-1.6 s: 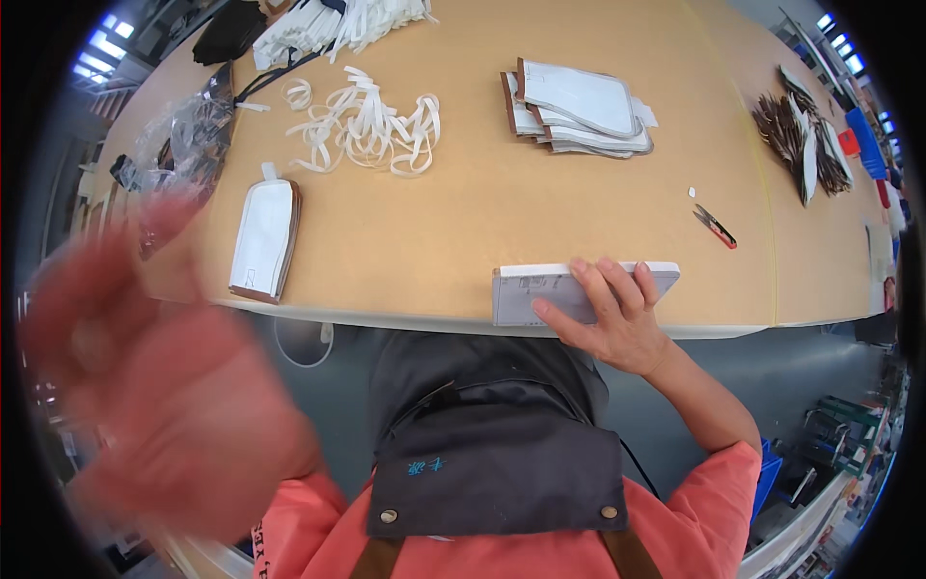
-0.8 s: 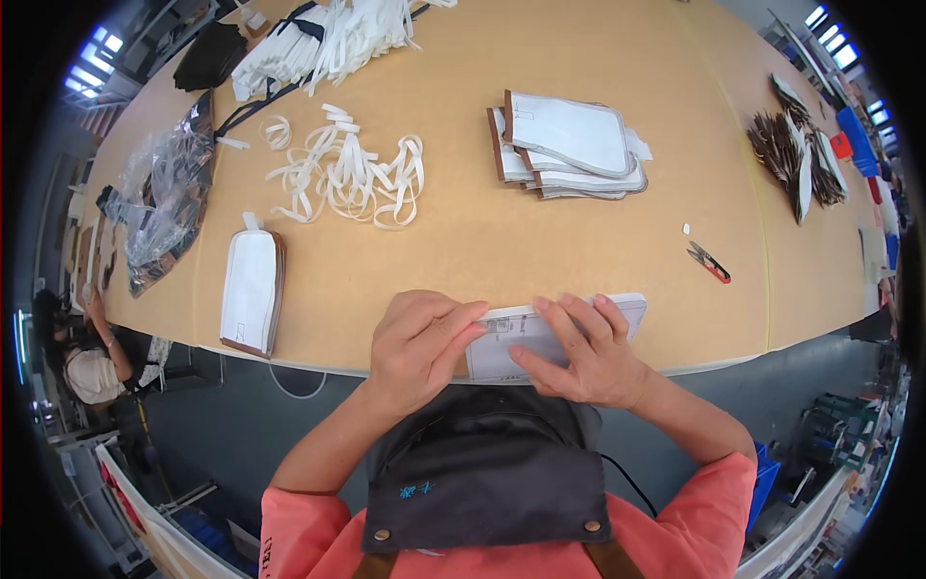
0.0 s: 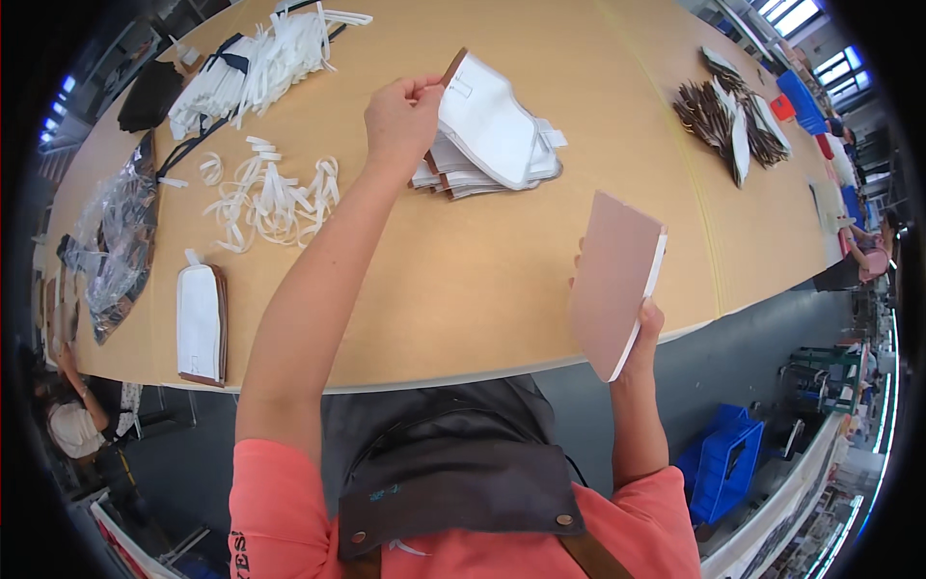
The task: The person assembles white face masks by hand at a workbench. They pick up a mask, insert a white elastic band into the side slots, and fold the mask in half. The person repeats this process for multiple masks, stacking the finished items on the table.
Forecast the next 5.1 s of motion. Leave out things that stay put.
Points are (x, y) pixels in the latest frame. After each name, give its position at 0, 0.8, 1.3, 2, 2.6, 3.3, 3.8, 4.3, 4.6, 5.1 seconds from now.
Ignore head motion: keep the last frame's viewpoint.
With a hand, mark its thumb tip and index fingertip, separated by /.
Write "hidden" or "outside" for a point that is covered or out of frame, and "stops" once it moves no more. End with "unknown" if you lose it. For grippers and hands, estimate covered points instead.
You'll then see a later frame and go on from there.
stiff template board with white printed face and pink back: (618, 285) (558, 314) (528, 303) (437, 320) (437, 318) (437, 316) (431, 312) (445, 313) (437, 318) (438, 318)
white fabric pouch piece with brown trim and tab: (488, 120) (439, 296) (447, 307) (430, 317) stops
left hand: (440, 90)/(436, 85) (380, 284)/(348, 249) (399, 301)/(386, 287) (372, 310)/(396, 287) (351, 286)/(403, 285) (348, 283)/(404, 284) (347, 281)/(406, 286) (341, 277)/(405, 280) stops
right hand: (645, 293)/(609, 240) (628, 313)/(526, 264) (591, 293)/(498, 257) (457, 363)/(431, 296) (454, 359)/(430, 294) (456, 359)/(428, 290) (448, 357)/(426, 276) (465, 356)/(439, 280) (457, 358)/(432, 285) (457, 360)/(430, 286)

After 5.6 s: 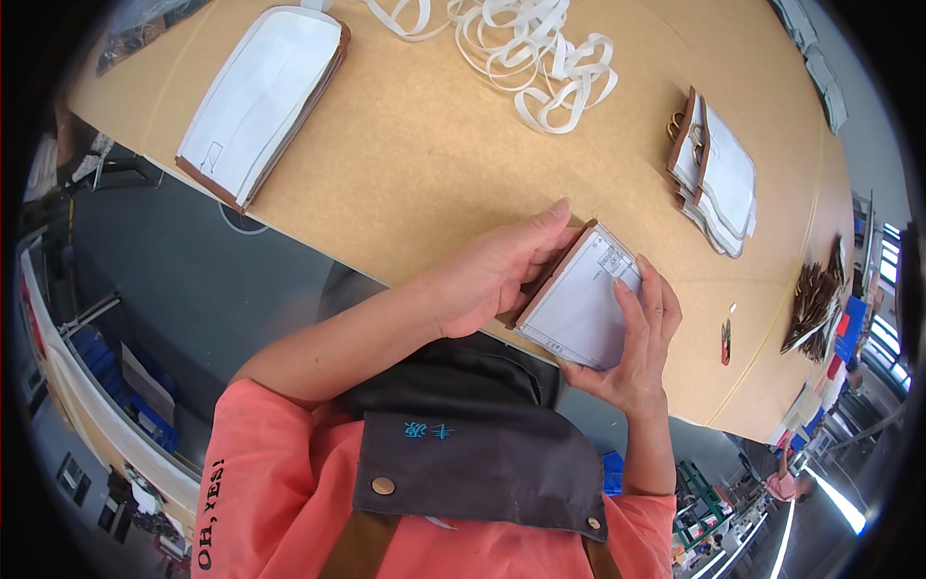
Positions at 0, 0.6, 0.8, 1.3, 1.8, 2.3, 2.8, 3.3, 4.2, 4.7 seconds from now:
left hand: (559, 193)/(594, 240) (562, 196)/(598, 246) (562, 197)/(599, 250) (568, 199)/(596, 252) (577, 199)/(604, 250) (557, 179)/(607, 262) (561, 180)/(610, 254) (567, 181)/(614, 256) (608, 229)/(619, 258) (592, 299)/(602, 271)
right hand: (564, 344)/(621, 279) (563, 345)/(616, 272) (564, 347)/(609, 275) (563, 345)/(603, 277) (563, 346)/(599, 276) (565, 348)/(597, 275) (566, 347)/(594, 277) (567, 347)/(594, 277) (567, 346)/(598, 275) (559, 359)/(595, 287)

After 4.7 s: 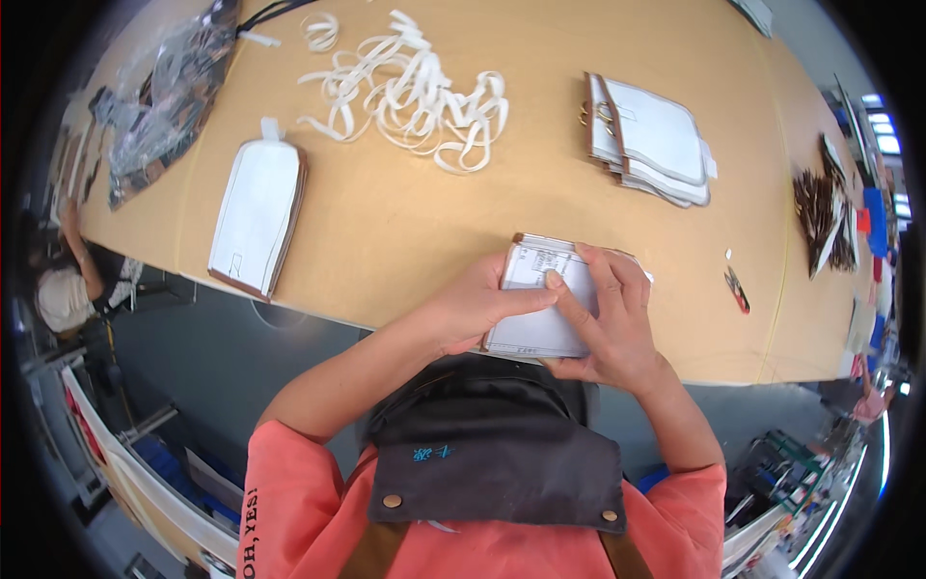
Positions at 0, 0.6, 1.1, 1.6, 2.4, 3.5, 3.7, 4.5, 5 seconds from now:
stiff template board with white printed face and pink back: (554, 301) (492, 306) (492, 369) (484, 370) (496, 365) (467, 338) stops
white fabric pouch piece with brown trim and tab: (554, 295) (518, 306) (496, 361) (487, 362) (499, 355) (469, 330) stops
left hand: (552, 293)/(563, 267) (438, 313)/(429, 232) (383, 379)/(380, 291) (382, 376)/(378, 299) unknown
right hand: (557, 359)/(551, 282) (633, 315)/(614, 279) (591, 364)/(555, 357) (597, 349)/(552, 353) (574, 340)/(537, 348) (558, 343)/(531, 338) (555, 348)/(530, 344) (550, 347)/(527, 343) (563, 343)/(533, 339)

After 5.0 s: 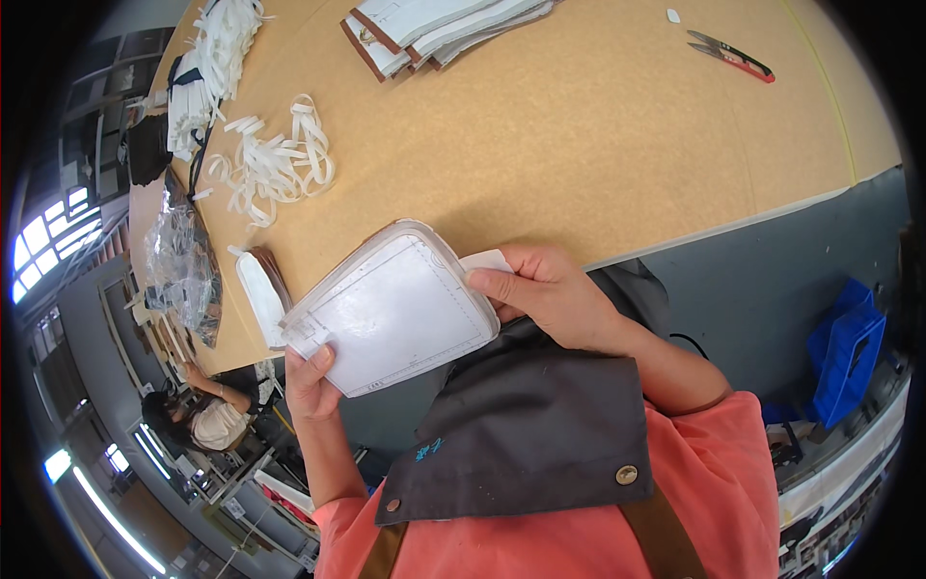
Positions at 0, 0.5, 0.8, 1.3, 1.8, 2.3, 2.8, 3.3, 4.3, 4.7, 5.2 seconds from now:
stiff template board with white printed face and pink back: (394, 311) (395, 312) (395, 312) (397, 309) (398, 306) (398, 306) (400, 307) (400, 306) (404, 304) (415, 281) (419, 294)
white fabric pouch piece with brown trim and tab: (392, 304) (393, 305) (393, 305) (396, 302) (396, 298) (396, 298) (398, 300) (399, 298) (401, 296) (410, 272) (413, 284)
left hand: (326, 350)/(322, 301) (328, 351)/(322, 302) (329, 351)/(323, 301) (333, 348)/(325, 300) (335, 346)/(330, 297) (337, 346)/(329, 299) (340, 347)/(329, 298) (338, 346)/(331, 299) (347, 353)/(333, 302) (368, 339)/(346, 291) (368, 343)/(352, 289)
right hand: (474, 275)/(453, 284) (473, 281)/(454, 287) (475, 280)/(459, 286) (480, 275)/(473, 280) (486, 263)/(470, 282) (489, 258)/(466, 285) (490, 258)/(476, 291) (485, 279)/(468, 284) (485, 280)/(474, 266) (502, 253)/(505, 228) (490, 275)/(479, 232)

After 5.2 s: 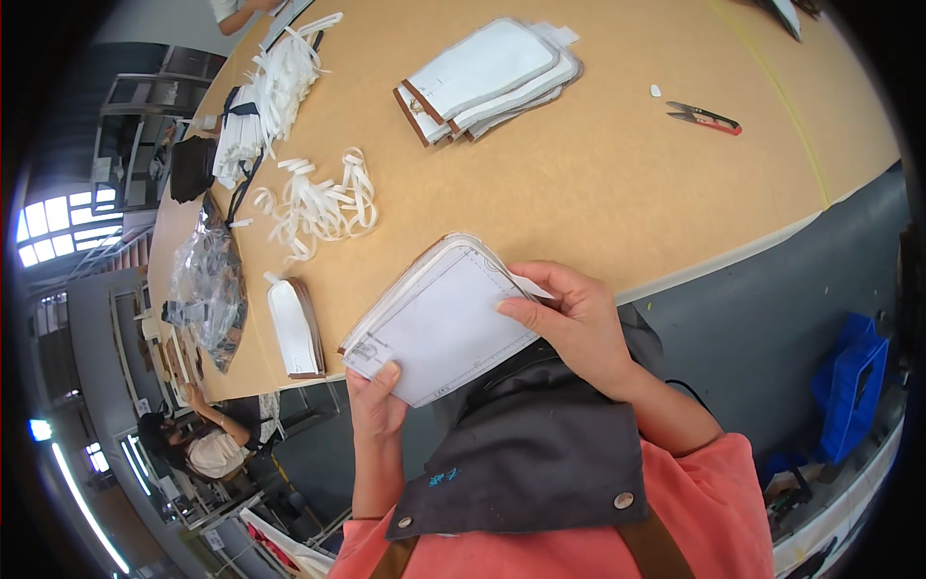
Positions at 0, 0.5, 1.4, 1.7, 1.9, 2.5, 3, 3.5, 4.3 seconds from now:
stiff template board with white printed face and pink back: (446, 323) (456, 353) (463, 358) (465, 354) (460, 351) (459, 336) (441, 325) (432, 322) (423, 331)
white fabric pouch piece with brown trim and tab: (441, 314) (451, 344) (459, 350) (460, 346) (456, 342) (455, 330) (440, 318) (431, 315) (422, 325)
left hand: (395, 365)/(384, 320) (402, 391)/(393, 344) (414, 391)/(406, 350) (416, 385)/(407, 346) (412, 382)/(404, 344) (413, 374)/(402, 336) (395, 364)/(383, 327) (388, 358)/(383, 317) (384, 363)/(381, 318)
right hand: (508, 303)/(499, 272) (519, 308)/(509, 300) (525, 310)/(526, 302) (525, 307)/(523, 298) (516, 316)/(509, 302) (517, 307)/(521, 278) (518, 315)/(509, 296) (508, 332)/(509, 289) (486, 337)/(481, 307)

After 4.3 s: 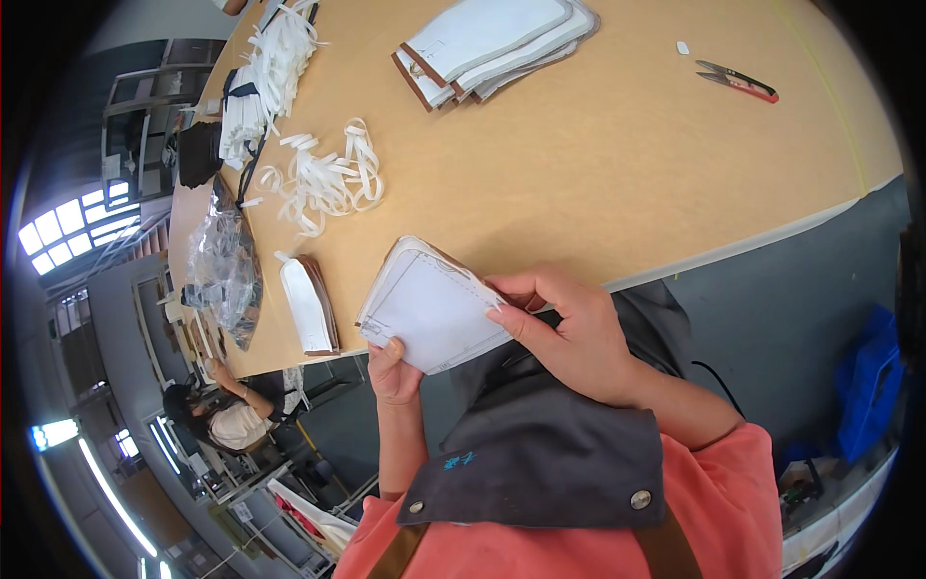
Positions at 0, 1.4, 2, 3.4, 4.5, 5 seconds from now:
stiff template board with white printed face and pink back: (433, 310) (446, 293) (455, 301) (431, 313) (464, 298) (460, 338)
white fabric pouch piece with brown trim and tab: (431, 303) (444, 286) (452, 292) (432, 304) (458, 290) (457, 328)
left hand: (395, 342)/(393, 293) (404, 329)/(396, 290) (413, 335)/(406, 294) (393, 339)/(394, 293) (426, 327)/(420, 287) (426, 350)/(432, 303)
right hand: (496, 320)/(492, 286) (531, 283)/(535, 269) (510, 282)/(506, 254) (498, 333)/(477, 259) (541, 242)/(542, 203) (485, 276)/(481, 272)

